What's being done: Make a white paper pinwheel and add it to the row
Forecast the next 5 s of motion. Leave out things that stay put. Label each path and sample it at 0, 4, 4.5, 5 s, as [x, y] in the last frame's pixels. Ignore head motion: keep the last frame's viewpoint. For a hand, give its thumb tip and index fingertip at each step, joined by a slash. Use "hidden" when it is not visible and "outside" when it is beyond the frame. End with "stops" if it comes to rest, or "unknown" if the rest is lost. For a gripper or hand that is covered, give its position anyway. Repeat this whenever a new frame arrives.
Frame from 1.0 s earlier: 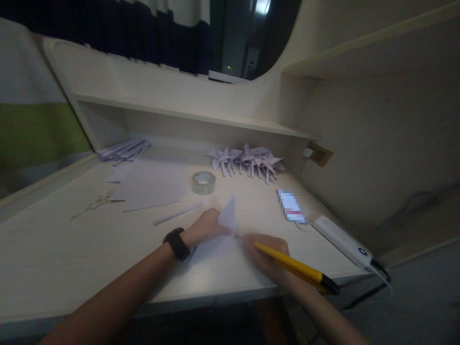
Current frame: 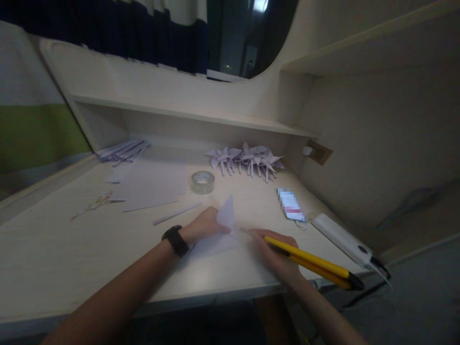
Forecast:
white paper square: [223, 232] [211, 222] stops
yellow utility knife: [305, 260] [294, 273] stops
left hand: [230, 231]/[225, 231] [211, 231]/[213, 224] stops
right hand: [256, 237]/[253, 235] [250, 254]/[247, 262] stops

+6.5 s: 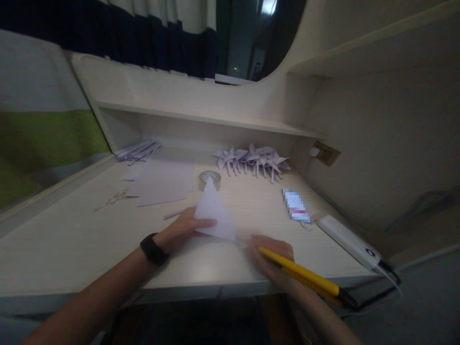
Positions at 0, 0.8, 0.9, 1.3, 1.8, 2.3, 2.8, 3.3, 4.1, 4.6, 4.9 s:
white paper square: [214, 215] [210, 212] [210, 213] [210, 210] [218, 215] [214, 217] [215, 211] [214, 202] [214, 201] [215, 204] [205, 213]
yellow utility knife: [300, 272] [305, 271] [308, 264] [300, 232] [256, 209] [257, 208] [257, 207] [252, 204] stops
left hand: [217, 223]/[219, 217] [209, 222]/[213, 213] [207, 220]/[212, 213] [207, 218]/[213, 212] [214, 218]/[223, 214] [213, 213]/[219, 212] [214, 207]/[216, 210] [204, 190]/[216, 197] [203, 196]/[212, 192] [202, 189]/[215, 192] [211, 195]/[215, 196]
right hand: [255, 247]/[249, 249] [254, 239]/[251, 238] [259, 234]/[255, 234] [266, 213]/[265, 209] [253, 197]/[248, 194] [256, 196]/[249, 194] [255, 193]/[248, 185] [226, 212]/[220, 205] [227, 203]/[222, 206] [227, 206]/[225, 205] [221, 215]/[220, 203]

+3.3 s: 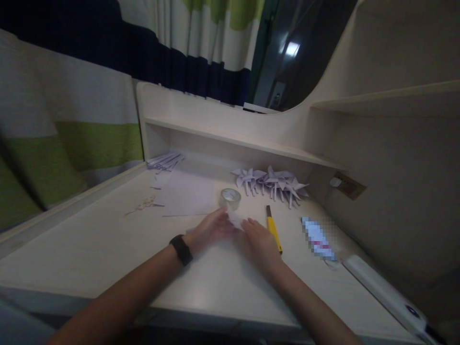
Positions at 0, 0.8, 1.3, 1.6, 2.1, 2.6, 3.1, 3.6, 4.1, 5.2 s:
white paper square: [234, 221] [235, 221] [235, 224] [225, 232] [237, 232] [237, 235] [232, 221] [231, 214] stops
yellow utility knife: [272, 228] [272, 228] [272, 228] [272, 228] [272, 228] [272, 228] [272, 231] [277, 223] [244, 232] [245, 231]
left hand: [227, 208]/[237, 217] [226, 215]/[234, 212] [227, 208]/[237, 212] [235, 215]/[236, 216] [238, 229]/[239, 219] [236, 235]/[237, 228] [231, 224]/[231, 218] [230, 216]/[228, 210] stops
right hand: [245, 235]/[239, 226] [249, 226]/[243, 228] [247, 228]/[244, 227] [240, 237]/[240, 224] [252, 220]/[258, 212] [253, 223]/[257, 211] [264, 214]/[270, 210] [274, 216]/[273, 208] [250, 249]/[241, 224] [249, 249]/[241, 224]

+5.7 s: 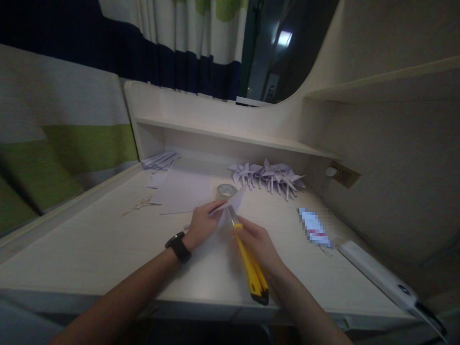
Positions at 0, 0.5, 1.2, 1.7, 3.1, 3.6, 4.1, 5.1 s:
white paper square: [227, 207] [228, 207] [230, 215] [230, 224] [246, 224] stops
yellow utility knife: [247, 254] [239, 222] [278, 231] [274, 220] [277, 220] [286, 215] stops
wooden toothpick: hidden hidden hidden hidden hidden [248, 220] [256, 214] [247, 223]
left hand: [224, 207]/[228, 202] [224, 206]/[224, 212] [227, 215]/[229, 211] [224, 217]/[227, 210] [183, 205]/[181, 203] [254, 220]/[244, 217] [252, 251]/[246, 246] [242, 226]/[241, 228]
right hand: [236, 227]/[231, 216] [252, 236]/[236, 219] [265, 216]/[264, 211] [270, 210]/[272, 210] [262, 209]/[258, 204] [250, 221]/[248, 220] [255, 211]/[257, 212] [252, 223]/[249, 223]

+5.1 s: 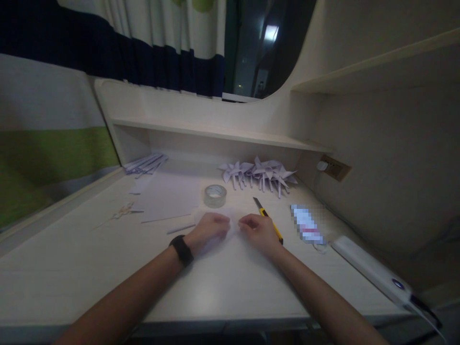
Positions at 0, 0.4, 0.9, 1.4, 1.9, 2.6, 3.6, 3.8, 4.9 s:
right hand: [242, 225]/[239, 225] [241, 229]/[237, 228] [244, 230]/[238, 229] [236, 231]/[235, 230] [233, 234]/[235, 224] [236, 228]/[235, 221] [243, 227]/[236, 226] [244, 227]/[237, 226] [240, 229]/[236, 231]

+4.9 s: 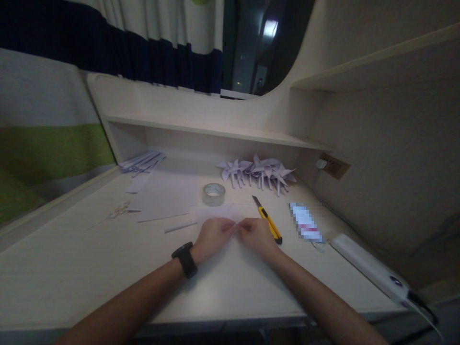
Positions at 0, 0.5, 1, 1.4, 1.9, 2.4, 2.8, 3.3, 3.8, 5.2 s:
white paper square: [221, 217] [221, 217] [221, 217] [221, 217] [221, 217] [221, 217] [221, 217] [221, 217] [221, 217] [226, 246]
left hand: [235, 227]/[238, 231] [232, 225]/[236, 225] [234, 224]/[232, 223] [235, 223]/[233, 227] [236, 224]/[235, 230] [238, 224]/[233, 236] [238, 226]/[237, 232] [236, 223]/[236, 232] [232, 232]/[233, 238] [241, 216]/[237, 206]
right hand: [239, 228]/[235, 230] [232, 226]/[235, 221] [234, 226]/[235, 220] [234, 227]/[235, 223] [235, 226]/[235, 224] [235, 226]/[238, 225] [239, 220]/[240, 224] [239, 229]/[238, 222] [246, 229]/[245, 222] [247, 236]/[244, 227]

